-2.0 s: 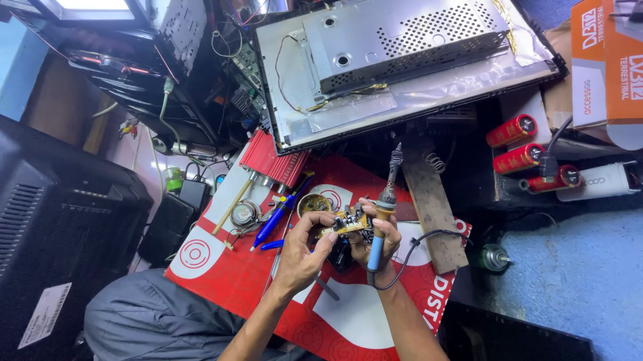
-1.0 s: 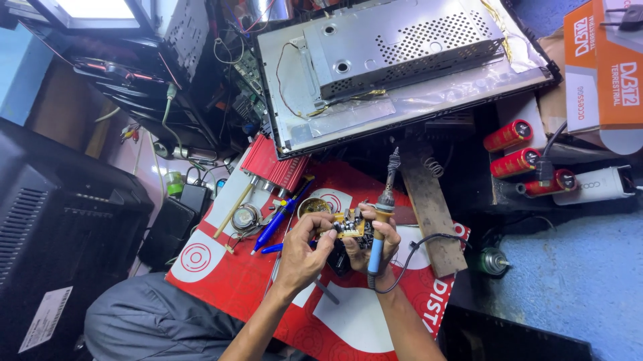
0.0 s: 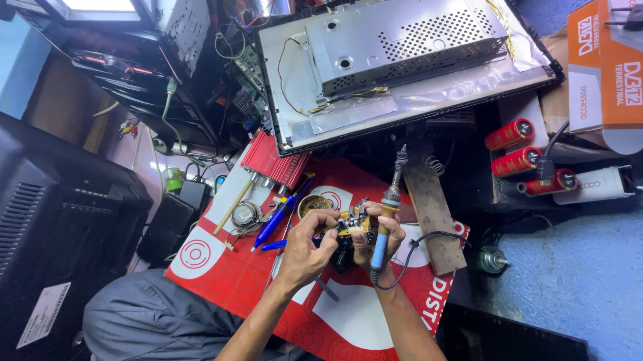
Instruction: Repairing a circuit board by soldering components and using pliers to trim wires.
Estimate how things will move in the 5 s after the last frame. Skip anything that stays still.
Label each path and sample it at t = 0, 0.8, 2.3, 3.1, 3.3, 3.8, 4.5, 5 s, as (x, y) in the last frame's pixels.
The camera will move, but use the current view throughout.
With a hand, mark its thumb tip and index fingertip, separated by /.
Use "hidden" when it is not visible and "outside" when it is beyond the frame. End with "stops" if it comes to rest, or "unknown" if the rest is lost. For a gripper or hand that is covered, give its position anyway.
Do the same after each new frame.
right hand: (354, 232)/(377, 221) (362, 227)/(387, 217) (347, 221)/(387, 217) (350, 224)/(386, 219) (351, 224)/(387, 219) (346, 222)/(382, 218) (349, 221)/(382, 219) (353, 220)/(383, 218)

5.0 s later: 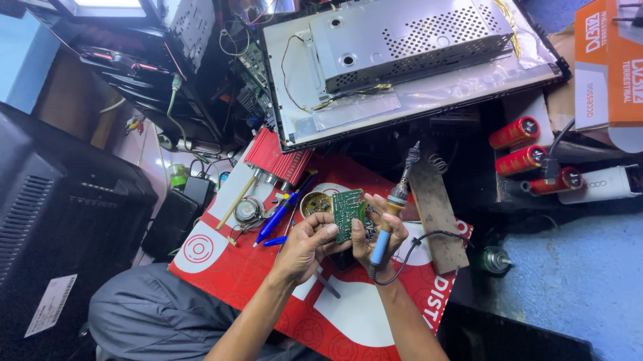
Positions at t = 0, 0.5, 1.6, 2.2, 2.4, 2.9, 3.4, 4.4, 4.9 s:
blue-handled soldering iron: (394, 205) (392, 204) (394, 208) (400, 209) stops
left hand: (338, 223)/(338, 217) (341, 225)/(337, 219) (343, 233)/(335, 222) (345, 231)/(340, 221) (345, 232)/(339, 224) (343, 232)/(341, 224) (343, 235)/(341, 228) (339, 232)/(338, 222) (339, 233)/(339, 224)
right hand: (354, 219)/(384, 217) (350, 218)/(382, 216) (355, 221)/(386, 220) (359, 227)/(390, 224) (366, 238)/(398, 226) (371, 237)/(401, 225) (372, 231)/(400, 221) (366, 234)/(396, 224) (362, 238)/(397, 225)

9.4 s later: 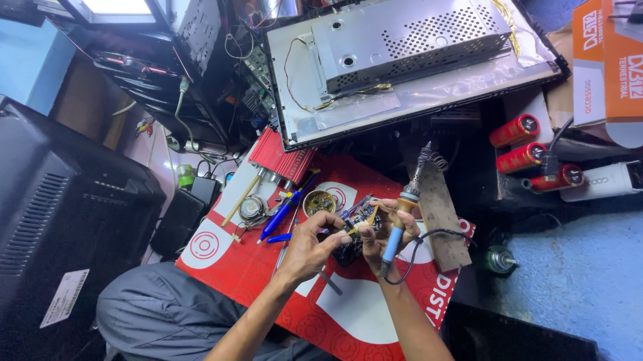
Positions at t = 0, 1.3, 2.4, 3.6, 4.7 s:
left hand: (351, 236)/(343, 225) (347, 235)/(347, 231) (345, 229)/(341, 222) (349, 239)/(342, 227) (342, 226)/(343, 225)
right hand: (361, 227)/(400, 214) (375, 234)/(403, 217) (369, 229)/(405, 216) (358, 223)/(398, 210) (372, 224)/(402, 216)

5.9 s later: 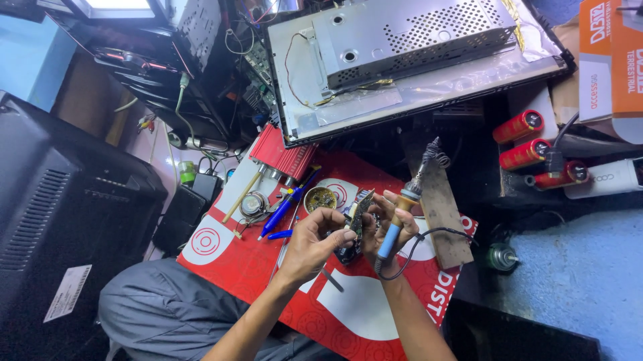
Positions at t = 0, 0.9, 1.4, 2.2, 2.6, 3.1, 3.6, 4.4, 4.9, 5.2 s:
small green and tan circuit board: (359, 213) (339, 199) (343, 200) (339, 196) (342, 197) stops
blue-handled soldering iron: (407, 201) (406, 220) (393, 251) (386, 254) stops
left hand: (353, 233)/(344, 220) (330, 212)/(330, 210) (333, 213)/(331, 211) (332, 208)/(331, 208) (334, 211)/(331, 212) (334, 212)/(333, 210) (334, 212)/(334, 210) (333, 211)/(336, 209) (336, 213)/(333, 208) (337, 214)/(332, 208)
right hand: (366, 214)/(398, 213) (407, 235)/(414, 223) (394, 259)/(402, 253) (395, 262)/(397, 256) (397, 265)/(398, 259) (394, 264)/(395, 258) (389, 263)/(395, 259) stops

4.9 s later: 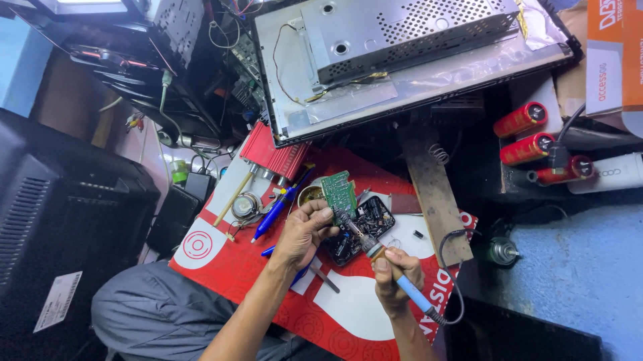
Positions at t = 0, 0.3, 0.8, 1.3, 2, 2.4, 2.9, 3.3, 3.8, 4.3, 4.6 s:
right hand: (385, 260)/(389, 259) (386, 259)/(391, 258) (389, 259)/(392, 258) (382, 265)/(387, 267) (388, 258)/(392, 258) (396, 249)/(397, 247) (390, 253)/(394, 251) stops

